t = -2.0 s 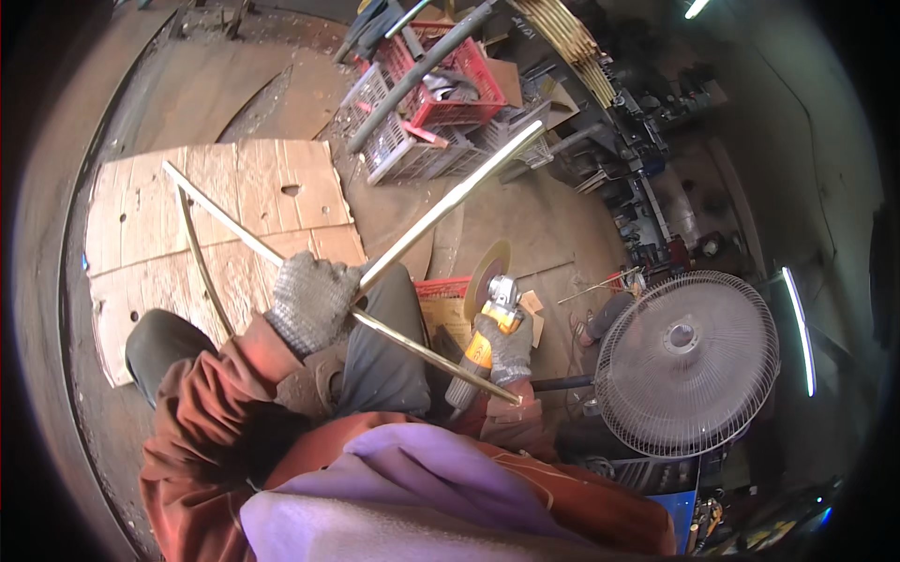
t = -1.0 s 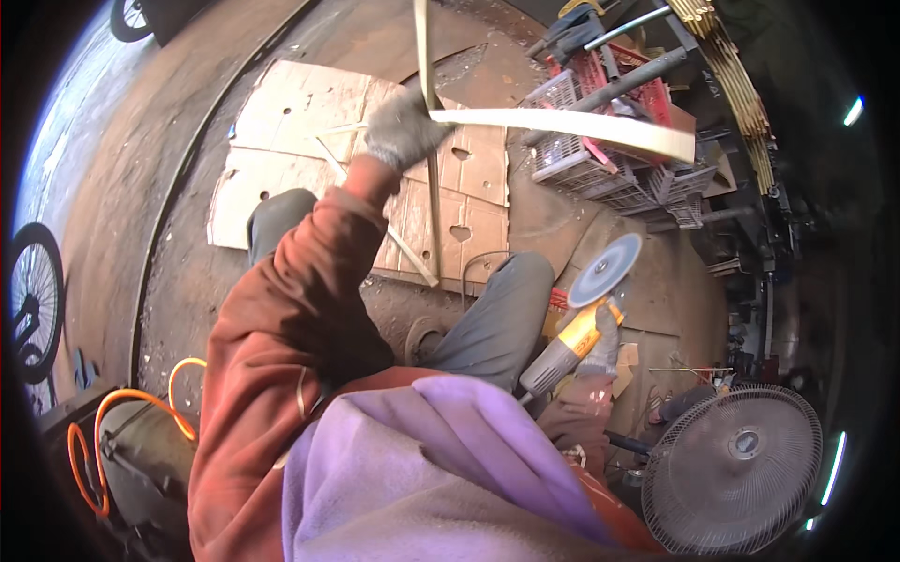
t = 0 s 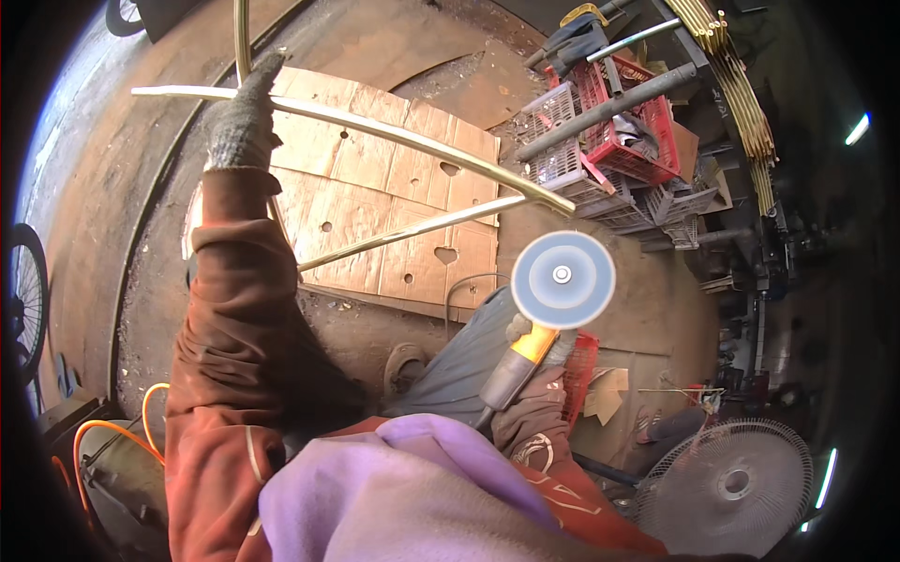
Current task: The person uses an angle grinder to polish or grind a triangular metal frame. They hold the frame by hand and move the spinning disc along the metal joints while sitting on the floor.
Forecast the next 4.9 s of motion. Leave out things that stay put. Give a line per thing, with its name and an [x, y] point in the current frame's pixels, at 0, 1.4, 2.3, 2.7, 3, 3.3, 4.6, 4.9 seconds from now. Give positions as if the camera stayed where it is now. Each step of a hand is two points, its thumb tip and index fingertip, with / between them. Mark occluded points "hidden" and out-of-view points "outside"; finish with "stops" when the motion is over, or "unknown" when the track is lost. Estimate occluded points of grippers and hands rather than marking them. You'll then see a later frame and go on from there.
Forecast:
triangular brass-colored metal frame: [401, 233] [430, 249] [465, 251] [457, 255] [459, 258] [460, 259] [410, 271] [355, 259]
yellow angle grinder: [534, 341] [532, 336] [528, 338] [529, 340] [530, 338] [531, 340] [528, 338] [546, 321]
left hand: [274, 52]/[275, 77] [295, 52]/[293, 90] [246, 57]/[293, 56] [250, 58]/[294, 61] [261, 54]/[299, 58] [248, 65]/[288, 52] [255, 31]/[296, 35] [225, 50]/[255, 46]
right hand: [570, 328]/[540, 306] [562, 342]/[535, 324] [548, 338]/[526, 319] [547, 338]/[526, 319] [548, 336]/[528, 317] [544, 334]/[524, 314] [549, 329]/[532, 308] [536, 343]/[542, 295]

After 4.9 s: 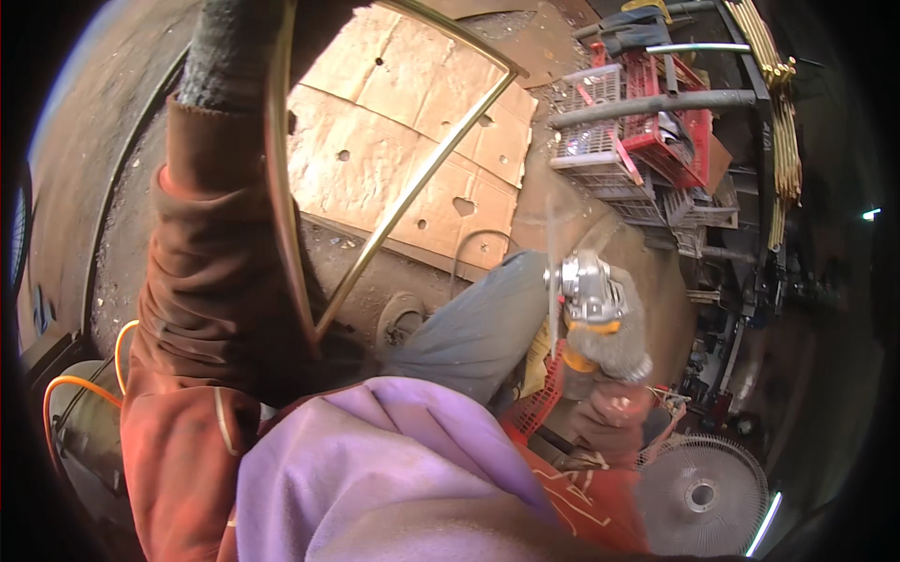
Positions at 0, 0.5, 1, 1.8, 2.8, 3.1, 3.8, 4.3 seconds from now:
triangular brass-colored metal frame: [412, 192] [374, 183] [335, 214] [413, 137] [387, 182] [347, 240] [372, 181] [371, 184]
yellow angle grinder: [588, 302] [505, 261] [507, 217] [503, 237] [544, 168] [511, 228] [485, 254] [480, 259]
right hand: [576, 324]/[586, 273] [511, 311]/[527, 222] [510, 273]/[527, 187] [506, 286]/[518, 204] [537, 216]/[561, 146] [511, 276]/[528, 198] [492, 305]/[504, 226] [500, 300]/[506, 220]

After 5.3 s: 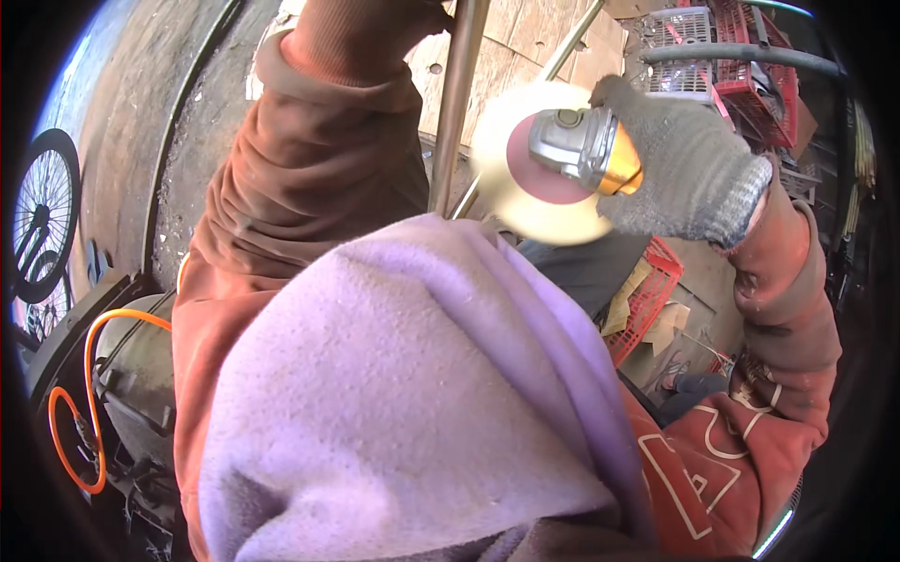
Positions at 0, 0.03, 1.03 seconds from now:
triangular brass-colored metal frame: [551, 67] [552, 65] [588, 46]
yellow angle grinder: [584, 152] [581, 154] [605, 135]
right hand: [622, 190]/[610, 107] [621, 194]/[608, 114] [632, 179]/[639, 110]

